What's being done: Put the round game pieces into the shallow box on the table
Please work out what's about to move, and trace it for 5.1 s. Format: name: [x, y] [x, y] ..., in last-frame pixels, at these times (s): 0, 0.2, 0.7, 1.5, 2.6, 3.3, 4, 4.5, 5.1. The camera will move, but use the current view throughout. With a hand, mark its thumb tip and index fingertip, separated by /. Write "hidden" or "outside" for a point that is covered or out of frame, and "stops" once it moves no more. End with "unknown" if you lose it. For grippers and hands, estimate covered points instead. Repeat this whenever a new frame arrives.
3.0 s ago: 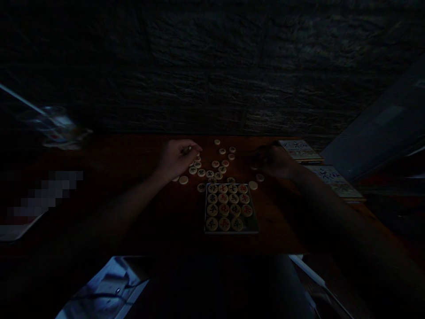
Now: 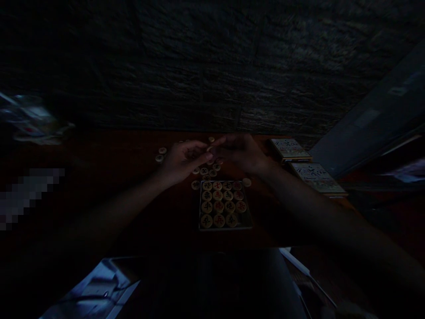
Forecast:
round wooden game piece with dark character: [212, 152] [208, 149] [214, 157] [213, 159] [213, 159] [213, 159] [212, 156] [215, 161] [211, 160]
left hand: [212, 156]/[213, 152] [208, 152]/[210, 150] [213, 159]/[216, 157] [213, 159]/[214, 158] [213, 162]/[215, 160] [215, 164]/[217, 160] [214, 161]/[212, 151] [216, 162]/[218, 159] [213, 155]/[213, 155]
right hand: [209, 152]/[210, 150] [205, 147]/[206, 147] [211, 157]/[211, 154] [209, 161]/[210, 153] [210, 159]/[210, 156] [210, 160]/[212, 157] [211, 160]/[211, 152] [212, 155]/[213, 160] [210, 158]/[209, 152]

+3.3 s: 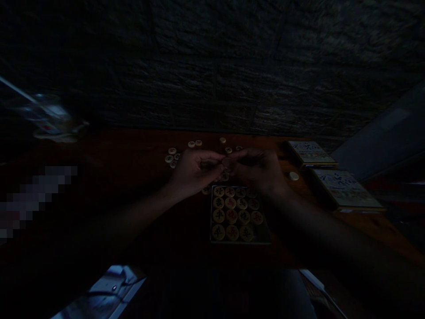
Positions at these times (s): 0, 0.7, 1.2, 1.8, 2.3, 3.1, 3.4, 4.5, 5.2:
left hand: [228, 168]/[230, 163] [228, 164]/[226, 153] [230, 166]/[232, 162] [227, 158]/[226, 158] [234, 174]/[235, 161] [228, 158]/[229, 151] [228, 156]/[229, 153] [227, 157]/[228, 160] [227, 161]/[228, 164]
right hand: [225, 164]/[226, 160] [225, 163]/[225, 154] [227, 159]/[226, 163] [224, 161]/[223, 155] [223, 162]/[228, 162] [230, 161]/[229, 154] [232, 157]/[230, 157] [226, 168]/[221, 154] [225, 172]/[222, 157]

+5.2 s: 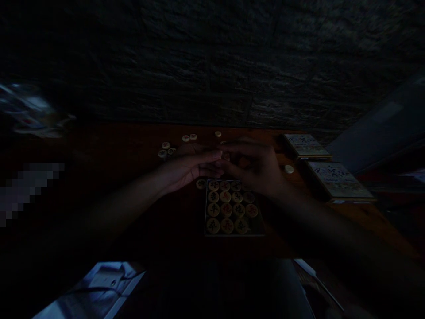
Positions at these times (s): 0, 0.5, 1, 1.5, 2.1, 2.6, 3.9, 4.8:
left hand: [221, 154]/[222, 158] [222, 155]/[223, 157] [222, 154]/[222, 158] [222, 155]/[223, 157] [222, 154]/[224, 158] [222, 152]/[225, 155] [224, 159]/[228, 156] [224, 160]/[223, 147]
right hand: [218, 166]/[215, 151] [218, 167]/[213, 151] [219, 164]/[214, 150] [219, 164]/[213, 150] [219, 166]/[213, 148] [220, 165]/[214, 145] [220, 166]/[212, 152] [218, 157]/[220, 151]

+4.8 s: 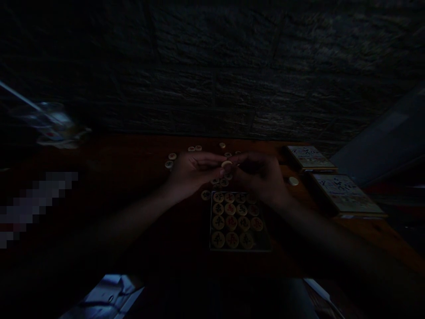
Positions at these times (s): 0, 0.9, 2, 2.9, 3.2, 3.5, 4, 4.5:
left hand: [230, 172]/[228, 160] [228, 174]/[234, 163] [229, 172]/[232, 158] [229, 173]/[232, 161] [227, 165]/[230, 160] [224, 162]/[226, 154] [233, 171]/[235, 167] [225, 162]/[229, 162]

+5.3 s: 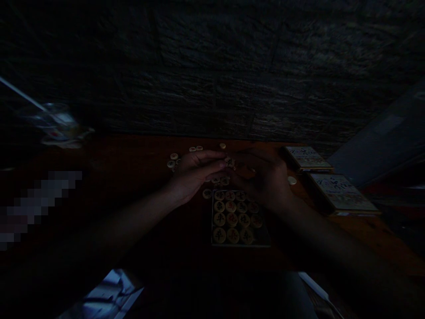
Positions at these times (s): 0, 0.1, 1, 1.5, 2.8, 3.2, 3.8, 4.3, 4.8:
round wooden game piece with dark character: [228, 162] [229, 163] [259, 233] hidden [259, 238] stops
left hand: [229, 163]/[228, 155] [229, 163]/[227, 156] [217, 154]/[223, 157] [215, 154]/[221, 157] [210, 151]/[216, 153] [190, 135]/[196, 137] [184, 133]/[188, 134] [202, 159]/[209, 158] [206, 166]/[208, 167]
right hand: [228, 171]/[224, 157] [228, 172]/[223, 159] [272, 236]/[256, 226] [272, 241]/[255, 228] [283, 239]/[271, 235] [279, 171]/[271, 174] [237, 159]/[227, 158] [242, 161]/[232, 159] [241, 161]/[231, 158]

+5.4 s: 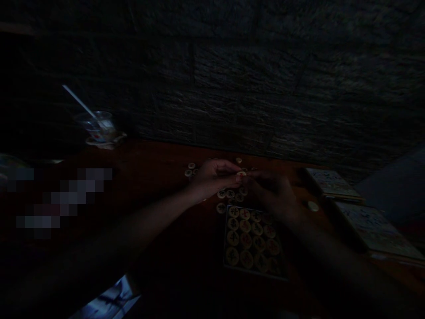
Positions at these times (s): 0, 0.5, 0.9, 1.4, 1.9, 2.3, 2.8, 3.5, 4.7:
left hand: [245, 179]/[242, 172] [249, 177]/[247, 172] [249, 187]/[246, 174] [245, 177]/[244, 172] [247, 182]/[246, 178] [248, 177]/[247, 173] [252, 189]/[248, 178] [246, 174]/[247, 169] [246, 173]/[245, 169]

